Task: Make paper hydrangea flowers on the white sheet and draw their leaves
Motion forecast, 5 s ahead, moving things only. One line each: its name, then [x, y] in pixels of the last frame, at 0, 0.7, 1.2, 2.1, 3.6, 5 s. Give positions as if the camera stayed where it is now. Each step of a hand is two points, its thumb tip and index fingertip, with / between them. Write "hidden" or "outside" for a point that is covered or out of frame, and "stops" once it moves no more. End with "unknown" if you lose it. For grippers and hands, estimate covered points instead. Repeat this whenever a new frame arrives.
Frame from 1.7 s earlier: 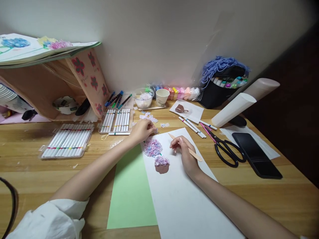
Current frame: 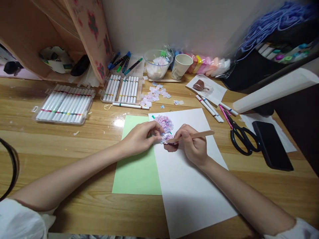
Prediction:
wooden craft stick: [190, 136] [196, 136] [192, 138] [189, 141] [192, 135] [200, 119]
left hand: [160, 137]/[163, 135] [164, 138]/[165, 135] [161, 138]/[165, 134] [161, 134]/[160, 137] [162, 133]/[159, 137] [169, 152]/[182, 142]
right hand: [183, 131]/[176, 141] [191, 127]/[181, 138] [184, 132]/[175, 142] [179, 135]/[174, 145] [185, 129]/[178, 140] [211, 107]/[197, 117]

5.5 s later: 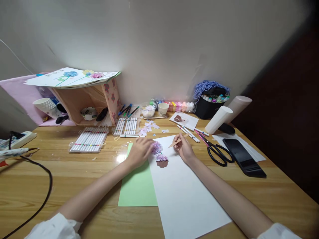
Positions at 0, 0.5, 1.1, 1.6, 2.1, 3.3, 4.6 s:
wooden craft stick: [177, 141] [178, 141] [178, 140] [175, 171] [172, 165] [176, 161] [173, 158]
small lilac paper petal: hidden [146, 127] [155, 156] [159, 163] [159, 162] stops
left hand: [153, 145]/[157, 141] [146, 127]/[144, 128] [153, 152]/[153, 154] [156, 159]/[155, 161] [156, 158]/[155, 160] stops
right hand: [180, 132]/[177, 140] [179, 132]/[176, 140] [179, 133]/[176, 139] [166, 167]/[162, 169] [165, 163]/[161, 166] [169, 157]/[167, 163] [167, 155]/[165, 162]

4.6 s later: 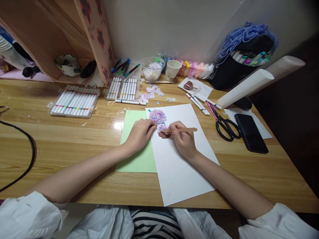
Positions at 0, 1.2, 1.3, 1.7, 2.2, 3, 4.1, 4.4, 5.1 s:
wooden craft stick: [179, 130] [191, 122] [192, 122] [195, 121] [198, 115] [206, 111] [196, 121] [194, 121] [189, 119]
small lilac paper petal: hidden hidden hidden [176, 95] [174, 98] [182, 93] [178, 121] [178, 121] [175, 120]
left hand: [156, 127]/[155, 130] [156, 101]/[154, 103] [156, 99]/[154, 102] [155, 99]/[154, 102] [168, 97]/[166, 100] [175, 94]/[173, 96] [170, 122]/[172, 123] [170, 122]/[172, 123] [166, 120]/[165, 122]
right hand: [172, 126]/[168, 133] [189, 115]/[182, 124] [189, 115]/[182, 124] [191, 116]/[181, 116] [196, 108]/[186, 113] [204, 103]/[194, 104] [192, 115]/[185, 125] [190, 116]/[183, 125] [185, 115]/[181, 124]

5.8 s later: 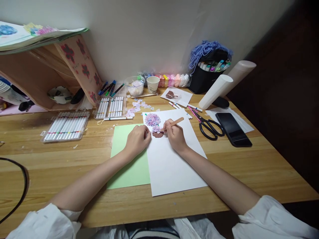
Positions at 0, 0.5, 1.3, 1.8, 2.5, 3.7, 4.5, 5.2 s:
wooden craft stick: [172, 124] [171, 124] [177, 122] [178, 121] [178, 122] [178, 122] [186, 122] [177, 124]
small lilac paper petal: hidden hidden hidden hidden hidden [140, 106] [162, 129] [164, 131]
left hand: [149, 133]/[148, 135] [149, 133]/[148, 135] [144, 114]/[143, 116] [144, 105]/[142, 107] [145, 105]/[144, 106] [141, 108]/[140, 107] [160, 130]/[156, 131] [162, 130]/[160, 131]
right hand: [167, 121]/[165, 130] [166, 122]/[164, 130] [177, 117]/[172, 126] [176, 116]/[171, 126] [177, 116]/[171, 126] [177, 117]/[171, 125] [184, 115]/[178, 124] [173, 120]/[171, 130]

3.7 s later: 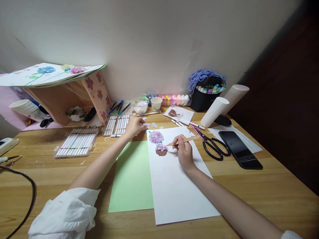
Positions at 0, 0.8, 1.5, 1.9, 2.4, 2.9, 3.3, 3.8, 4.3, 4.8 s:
wooden craft stick: [181, 141] [189, 141] [181, 143] [179, 142] [179, 142] [179, 142] [179, 140] [182, 141] stops
small lilac paper petal: [145, 123] [165, 147] [168, 149] [167, 148] [166, 149] [166, 149] [166, 149] hidden hidden hidden
left hand: [146, 125]/[145, 124] [164, 148]/[160, 149] [166, 148]/[165, 149] [164, 148]/[160, 149] [152, 150]/[148, 158] [152, 150]/[147, 157] [151, 150]/[148, 158] [145, 130]/[143, 134] [145, 126]/[144, 129] [147, 126]/[145, 130]
right hand: [180, 136]/[175, 144] [187, 135]/[181, 143] [176, 139]/[174, 148] [174, 139]/[173, 147] [174, 139]/[173, 147] [174, 139]/[173, 147] [173, 138]/[173, 146] [180, 136]/[176, 144] stops

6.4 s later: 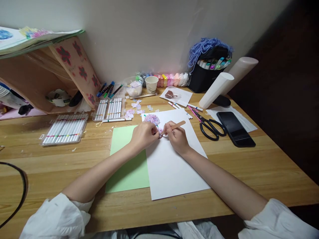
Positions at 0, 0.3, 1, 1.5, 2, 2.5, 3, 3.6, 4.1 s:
small lilac paper petal: hidden hidden hidden hidden hidden [133, 106] [131, 107] [153, 131] [157, 132]
left hand: [158, 133]/[155, 136] [158, 131]/[155, 134] [146, 130]/[143, 136] [144, 126]/[142, 133] [136, 111]/[136, 113] [132, 108]/[133, 109] [129, 109]/[132, 107] [151, 134]/[152, 132] [153, 135]/[155, 132]
right hand: [167, 124]/[165, 134] [166, 124]/[165, 133] [167, 124]/[166, 133] [169, 123]/[167, 131] [174, 122]/[169, 131] [172, 122]/[168, 131] [172, 123]/[168, 131] [172, 123]/[167, 132] [166, 127]/[163, 135]

